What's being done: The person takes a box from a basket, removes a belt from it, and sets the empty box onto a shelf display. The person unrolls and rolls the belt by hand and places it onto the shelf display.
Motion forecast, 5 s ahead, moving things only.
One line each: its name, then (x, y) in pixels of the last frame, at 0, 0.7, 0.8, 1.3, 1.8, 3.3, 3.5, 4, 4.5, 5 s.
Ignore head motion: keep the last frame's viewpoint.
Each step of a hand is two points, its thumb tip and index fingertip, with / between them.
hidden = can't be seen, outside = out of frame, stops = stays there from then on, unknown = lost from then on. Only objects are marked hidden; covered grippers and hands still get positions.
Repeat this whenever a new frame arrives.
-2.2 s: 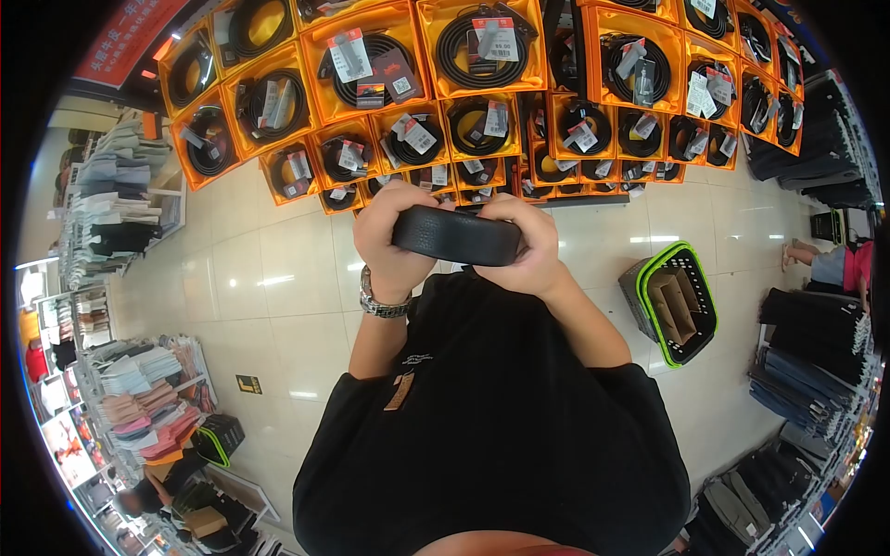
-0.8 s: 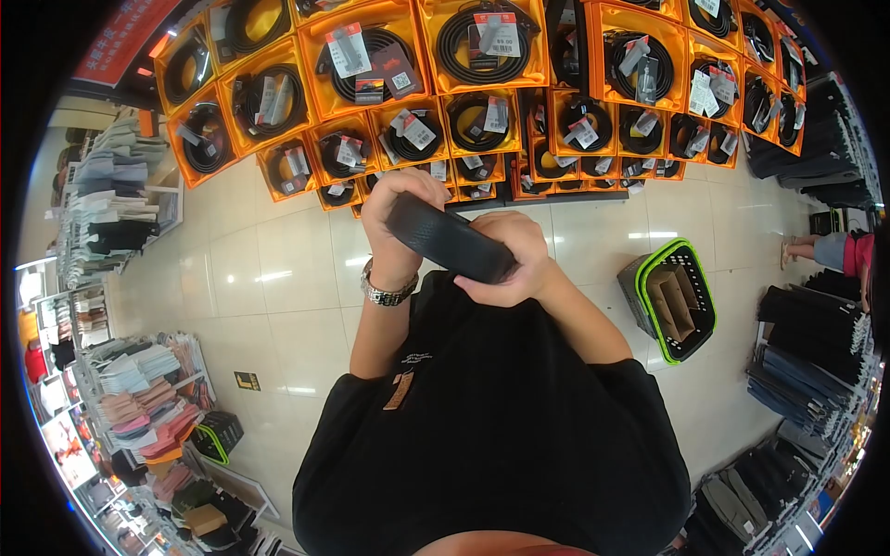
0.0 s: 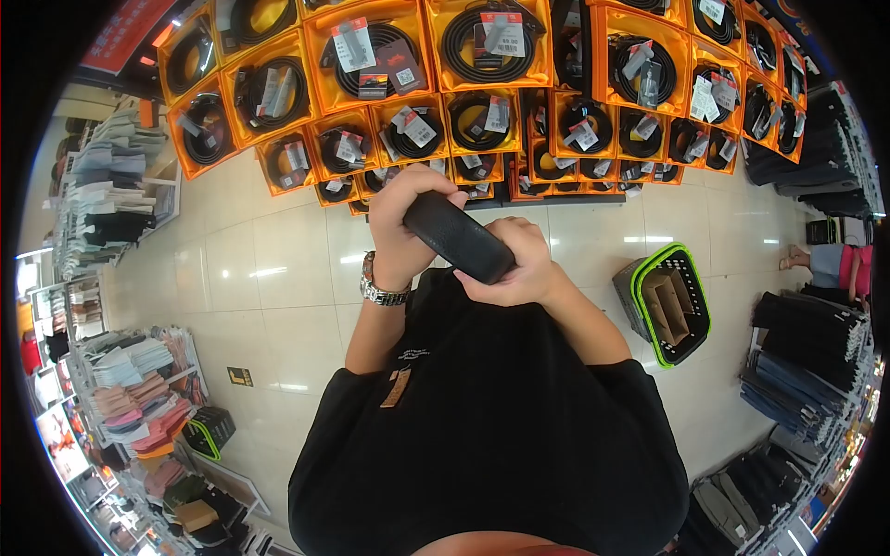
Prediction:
black leather belt with gold buckle: (459, 238) (461, 251) (459, 254) (468, 253) (464, 244) (463, 248) (459, 248) (461, 254) (463, 261) (467, 261)
left hand: (465, 196)/(450, 188) (469, 216)/(445, 210) (468, 221)/(445, 213) (470, 230)/(457, 216) (461, 217)/(449, 203) (475, 213)/(453, 211) (470, 210)/(448, 208) (481, 215)/(460, 211) (489, 220)/(470, 214) (491, 224)/(470, 219)
right hand: (459, 282)/(480, 255) (459, 290)/(482, 262) (460, 294)/(483, 266) (461, 288)/(470, 249) (456, 280)/(474, 241) (464, 304)/(472, 255) (462, 313)/(466, 257) (454, 317)/(467, 273) (457, 334)/(477, 284) (459, 319)/(474, 275)

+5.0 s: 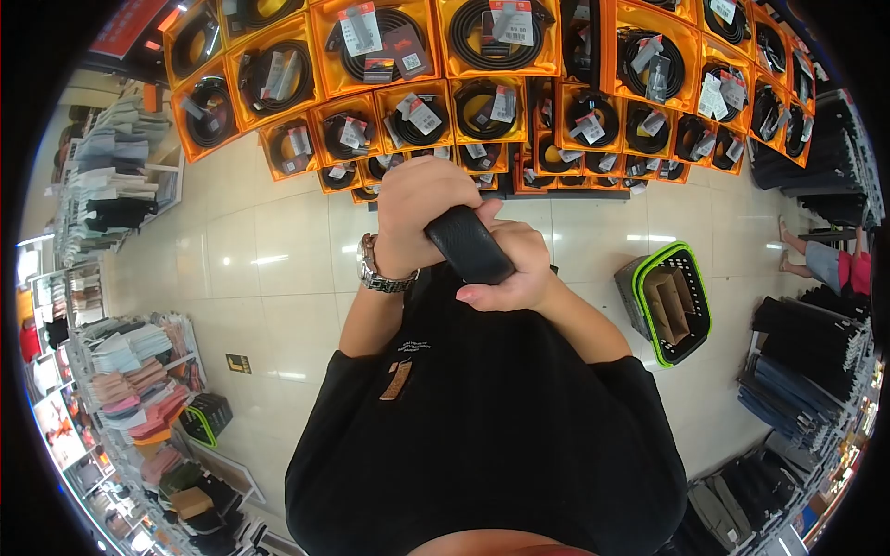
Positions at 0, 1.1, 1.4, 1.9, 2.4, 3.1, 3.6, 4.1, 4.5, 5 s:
black leather belt with gold buckle: (469, 245) (461, 214) (467, 222) (459, 219) (470, 219) (480, 223) (424, 239) (424, 210) (425, 178) (434, 177)
left hand: (495, 207)/(473, 201) (473, 163)/(452, 164) (493, 184)/(468, 178) (483, 172)/(459, 171) (489, 179)/(464, 175) (487, 182)/(473, 184) (454, 174)/(454, 186) (407, 138)/(419, 147) (372, 123)/(385, 124) (372, 130)/(379, 116)
right hand: (459, 304)/(476, 260) (463, 282)/(468, 237) (461, 278)/(470, 239) (465, 284)/(470, 247) (478, 277)/(474, 243) (483, 273)/(484, 235) (459, 233)/(454, 196) (469, 230)/(470, 207) (488, 247)/(491, 214) (532, 257)/(534, 227)

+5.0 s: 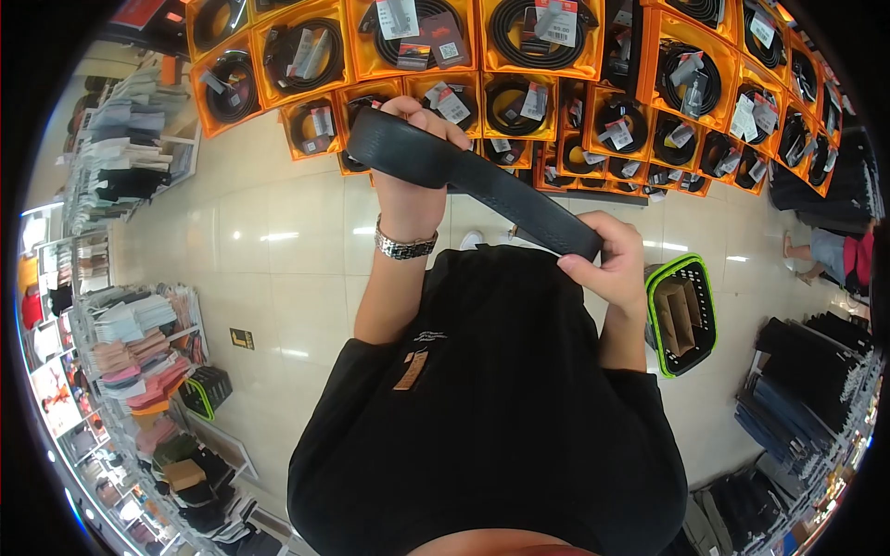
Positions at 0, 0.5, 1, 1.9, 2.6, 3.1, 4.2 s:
black leather belt with gold buckle: (470, 174) (478, 180) (493, 176) (502, 185) (526, 192) (549, 188) (553, 191)
left hand: (409, 119)/(417, 106) (410, 132)/(412, 118) (403, 128)/(400, 120) (409, 138)/(411, 130) (440, 159)/(440, 150) (474, 205)/(469, 147) (478, 219)/(467, 140)
right hand: (561, 265)/(565, 234) (596, 273)/(602, 242) (614, 263)/(617, 235) (654, 275)/(653, 239) (697, 264)/(688, 245) (712, 273)/(700, 250) (711, 274)/(700, 250)

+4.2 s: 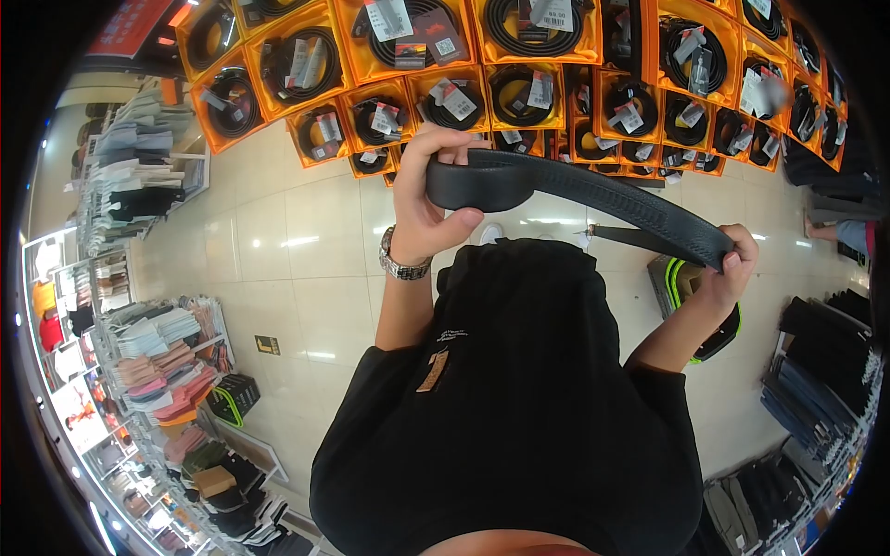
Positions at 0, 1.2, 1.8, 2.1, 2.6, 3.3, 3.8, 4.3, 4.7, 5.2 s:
black leather belt with gold buckle: (563, 182) (600, 189) (765, 219) (694, 207) (523, 226) (533, 230) (580, 246) (609, 250) (607, 248) (621, 214)
left hand: (487, 217)/(468, 137) (489, 78)/(517, 124) unknown
right hand: (730, 259)/(718, 234) (723, 214)/(695, 202) (694, 255)/(628, 243) (694, 193)/(690, 172) (650, 217)/(651, 215) (690, 244)/(680, 240) (719, 229)/(714, 216) (723, 249)/(712, 192) (743, 245)/(702, 201) (728, 232)/(694, 190)

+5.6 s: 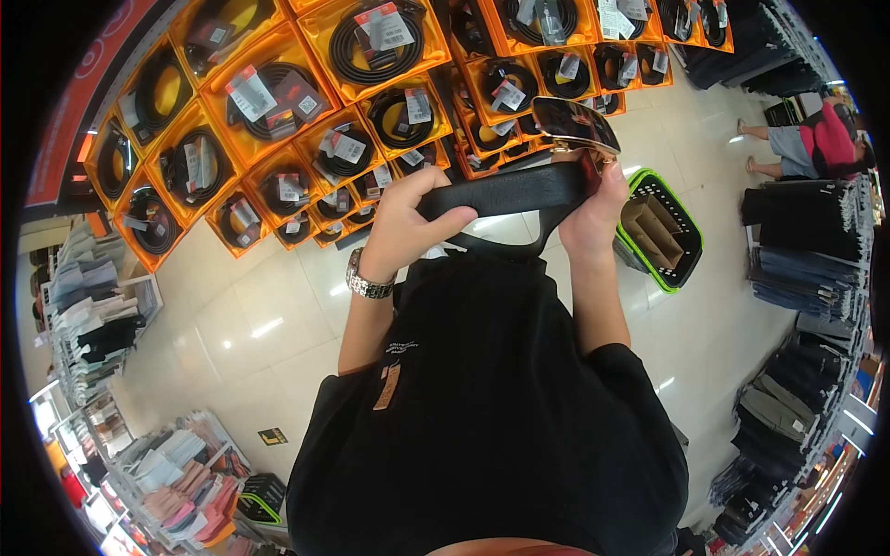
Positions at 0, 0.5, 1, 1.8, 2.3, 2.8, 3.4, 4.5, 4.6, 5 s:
black leather belt with gold buckle: (510, 193) (512, 195) (525, 199) (514, 193) (524, 210) (506, 215) (511, 207) (508, 208) (512, 205) (501, 208)
left hand: (473, 216)/(446, 204) (483, 218)/(447, 201) (496, 216)/(460, 203) (457, 222)/(446, 172) (507, 233)/(502, 189) (452, 241)/(435, 206) (458, 227)/(439, 203) (495, 242)/(484, 185) (463, 240)/(454, 187) (449, 232)/(441, 191)
right hand: (614, 159)/(575, 127) (565, 178)/(567, 144) (596, 180)/(584, 145) (615, 176)/(612, 153) (631, 195)/(578, 166) (599, 194)/(583, 171) (553, 189)/(584, 153) (575, 185)/(569, 148) (617, 181)/(602, 165) (556, 183)/(583, 149)

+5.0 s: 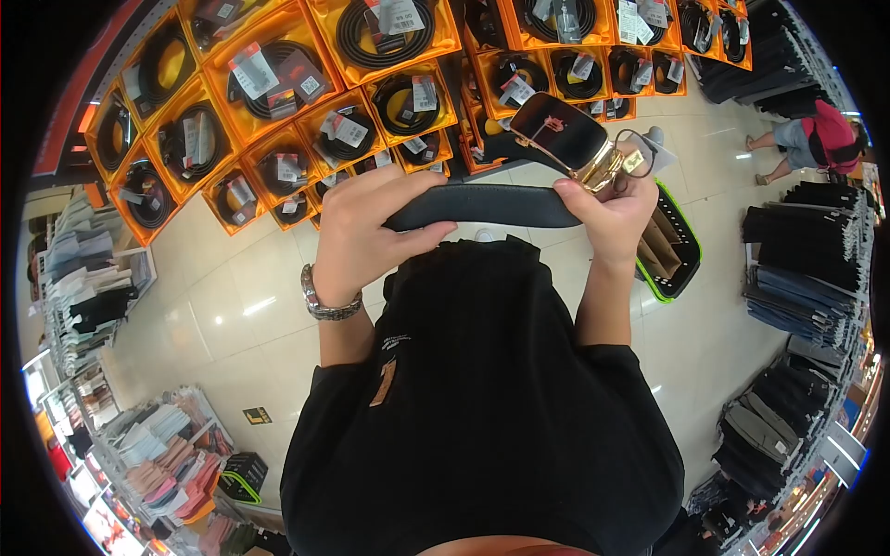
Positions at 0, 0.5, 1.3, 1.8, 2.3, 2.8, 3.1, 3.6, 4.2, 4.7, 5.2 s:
black leather belt with gold buckle: (498, 206) (496, 194) (506, 196) (520, 169) (529, 136) (498, 133) (475, 145) (452, 183) (482, 190) (495, 191) (493, 182)
left hand: (442, 226)/(437, 183) (466, 226)/(454, 177) (463, 233)/(449, 178) (476, 206)/(461, 153) (503, 173)/(488, 109) (493, 161)/(478, 113) (474, 180)/(451, 129) (434, 234)/(406, 175) (483, 227)/(457, 171) (463, 221)/(448, 173) (447, 220)/(425, 175)
right hand: (558, 185)/(589, 151) (592, 167)/(605, 130) (596, 166)/(593, 130) (592, 145)/(600, 122) (613, 103)/(608, 98) (554, 79)/(549, 88) (561, 87)/(525, 87) (575, 121)/(532, 109) (554, 147)/(527, 133) (589, 156)/(548, 126) (640, 133)/(588, 120)

